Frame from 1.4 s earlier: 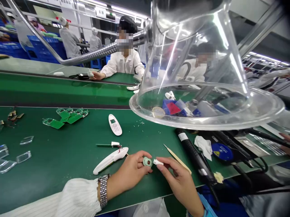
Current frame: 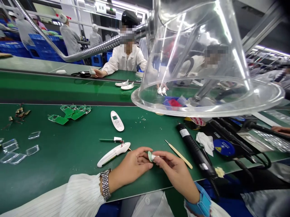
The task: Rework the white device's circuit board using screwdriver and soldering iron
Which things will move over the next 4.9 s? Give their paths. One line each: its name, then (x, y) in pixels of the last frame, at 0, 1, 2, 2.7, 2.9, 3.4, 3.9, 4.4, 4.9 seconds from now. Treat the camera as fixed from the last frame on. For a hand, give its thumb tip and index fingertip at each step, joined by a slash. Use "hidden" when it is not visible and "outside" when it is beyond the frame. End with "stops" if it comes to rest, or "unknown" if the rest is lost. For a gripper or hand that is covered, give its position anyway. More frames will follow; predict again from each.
white thermometer housing: (114, 154) (113, 153) (125, 158) (135, 166) (131, 156) (139, 145) (135, 143) (132, 143) (133, 150)
green circuit board with display: (112, 140) (112, 140) (119, 144) (125, 149) (124, 141) (132, 133) (133, 133) (130, 133) (136, 139)
pale green probe collar: (150, 157) (145, 154) (150, 157) (151, 159) (148, 155) (149, 146) (143, 141) (140, 141) (143, 148)
white conical probe tip: (154, 157) hidden hidden hidden hidden hidden hidden hidden (149, 154)
left hand: (156, 167)/(154, 152) (117, 158)/(116, 149) (129, 164)/(127, 151) (126, 170)/(136, 158) (128, 163)/(132, 147) (140, 150)/(143, 137) (142, 148)/(141, 137) (139, 145)/(139, 140) (143, 154)/(143, 151)
right hand: (155, 157)/(151, 155) (148, 150)/(147, 153) (151, 140)/(145, 152) (150, 142)/(147, 155) (153, 147)/(145, 150) (152, 142)/(148, 149) (144, 138)/(144, 148) (141, 139)/(141, 148) (145, 141)/(141, 140)

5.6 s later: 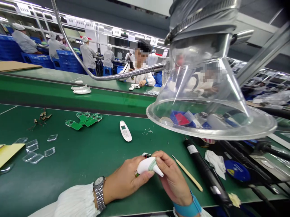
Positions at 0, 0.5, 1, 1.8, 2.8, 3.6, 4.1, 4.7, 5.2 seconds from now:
white thermometer housing: (145, 166) (137, 164) (142, 166) (136, 167) (136, 167) (147, 175) (147, 175) (145, 173) (138, 168)
green circuit board with display: (146, 155) (136, 150) (141, 153) (140, 153) hidden (155, 159) (158, 161) (155, 159) (150, 155)
pale green probe collar: (153, 165) (147, 169) (149, 169) (150, 169) hidden hidden hidden hidden (150, 176)
white conical probe tip: (159, 172) (149, 171) (151, 174) (151, 173) (151, 173) hidden hidden hidden (151, 179)
black electric screwdriver: (206, 171) (206, 171) (204, 169) (211, 145) (212, 163) (226, 178) (216, 175) (206, 168) (219, 148)
left hand: (152, 173)/(150, 171) (143, 172)/(140, 159) (148, 168)/(145, 164) (137, 145)/(138, 148) (150, 164)/(153, 159) (134, 178)/(143, 173) (136, 178)/(144, 174) (135, 176)/(144, 172) (130, 172)/(136, 168)
right hand: (156, 157)/(154, 161) (204, 170)/(199, 163) (213, 169)/(194, 166) (207, 133)/(209, 134) (233, 151)/(215, 148) (244, 180)/(216, 159) (215, 176)/(199, 157) (192, 177)/(187, 162) (209, 136)/(210, 136)

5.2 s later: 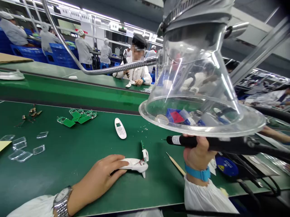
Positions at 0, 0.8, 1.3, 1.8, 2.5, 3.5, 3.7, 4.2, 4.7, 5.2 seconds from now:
white thermometer housing: (132, 165) (132, 169) (135, 167) (137, 174) (142, 180) (141, 176) (141, 178) (138, 177) (131, 169) (135, 159)
green circuit board with display: (144, 152) (143, 153) (143, 153) (149, 160) (158, 163) (153, 161) (154, 161) (154, 166) (146, 155) (140, 149)
pale green probe collar: (143, 172) hidden hidden hidden hidden hidden hidden hidden (144, 174) (149, 160)
white conical probe tip: (144, 175) (145, 177) (145, 178) hidden hidden hidden hidden hidden (145, 178) (153, 164)
black electric screwdriver: (211, 144) (208, 171) (206, 179) (214, 174) (210, 172) (199, 160) (197, 157) (224, 178) (201, 172) (192, 158)
left hand: (123, 169)/(130, 164) (141, 168)/(145, 165) (138, 173)/(141, 162) (122, 178)/(131, 173) (128, 184)/(138, 179) (128, 181)/(136, 177) (129, 182)/(137, 178) (122, 180)/(131, 176) (126, 177)/(129, 164) (137, 164)/(135, 161)
right hand: (202, 133)/(202, 133) (250, 173)/(217, 153) (248, 196)/(211, 162) (256, 180)/(217, 154) (200, 170)/(191, 153) (183, 168)/(179, 156) (178, 164)/(174, 153) (224, 183)/(210, 161) (197, 171)/(189, 163) (179, 166)/(173, 149)

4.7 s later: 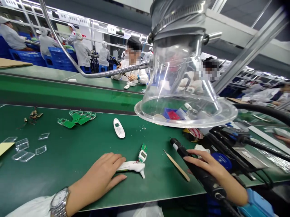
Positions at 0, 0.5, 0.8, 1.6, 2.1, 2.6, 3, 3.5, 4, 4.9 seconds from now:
white thermometer housing: (129, 167) (132, 157) (125, 134) (126, 134) (122, 139) (121, 141) (123, 141) (124, 141) (125, 145) (125, 146)
green circuit board with display: (143, 153) (137, 147) (132, 142) (133, 141) (128, 143) (126, 143) (128, 142) (129, 141) (128, 145) (126, 146)
pale green probe collar: (141, 171) (146, 157) (132, 121) hidden hidden hidden hidden hidden hidden hidden
white conical probe tip: (143, 175) (149, 161) (130, 118) (123, 123) hidden hidden hidden hidden hidden hidden
black electric screwdriver: (196, 168) (187, 154) stops
left hand: (124, 174)/(127, 161) (134, 161)/(133, 159) (127, 131)/(129, 134) (130, 134)/(133, 134) (127, 132)/(130, 134) (126, 132)/(127, 134) (128, 145)/(131, 130) (131, 155)/(134, 135) (132, 152)/(134, 138) (132, 148)/(132, 140)
right hand: (192, 166)/(184, 159) (174, 161)/(168, 146) (134, 143)/(130, 136) (130, 138)/(129, 131) (125, 142)/(128, 134) (125, 144)/(126, 135) (127, 141)/(128, 134) stops

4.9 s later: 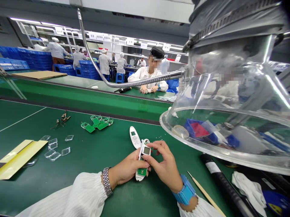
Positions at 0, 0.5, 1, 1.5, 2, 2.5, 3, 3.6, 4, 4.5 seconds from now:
left hand: (152, 165)/(151, 155) (150, 171)/(152, 152) (148, 177)/(152, 151) (148, 176)/(152, 150) (148, 172)/(152, 151) (149, 168)/(153, 149) (148, 167)/(150, 150) (154, 168)/(153, 165) (152, 170)/(152, 164) (152, 170)/(153, 159)
right hand: (146, 154)/(146, 147) (147, 154)/(146, 146) (147, 156)/(146, 148) (147, 154)/(146, 147) (147, 154)/(147, 147) (146, 155)/(146, 148) (146, 156)/(147, 148) (153, 145)/(147, 140) (152, 146)/(146, 142) (173, 159)/(168, 151)

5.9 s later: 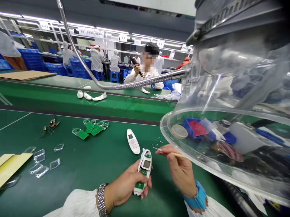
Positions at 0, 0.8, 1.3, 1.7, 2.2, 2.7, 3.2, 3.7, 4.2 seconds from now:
wooden-handled pick tool: (174, 154) (172, 158) (171, 162) (169, 154) (165, 146) (153, 151) (150, 148) stops
left hand: (148, 179)/(150, 169) (146, 180)/(149, 168) (145, 178)/(148, 169) (146, 180)/(149, 169) (147, 180)/(150, 169) (147, 181)/(150, 169) (147, 181)/(149, 171) (151, 175)/(151, 167) (153, 174)/(151, 170)
right hand: (167, 154)/(160, 152) (157, 155)/(151, 154) (156, 157)/(150, 155) (161, 152)/(154, 153) (160, 150)/(154, 147) (148, 156)/(143, 152) (148, 153)/(142, 152) (150, 151)/(147, 154) (148, 150)/(144, 152)

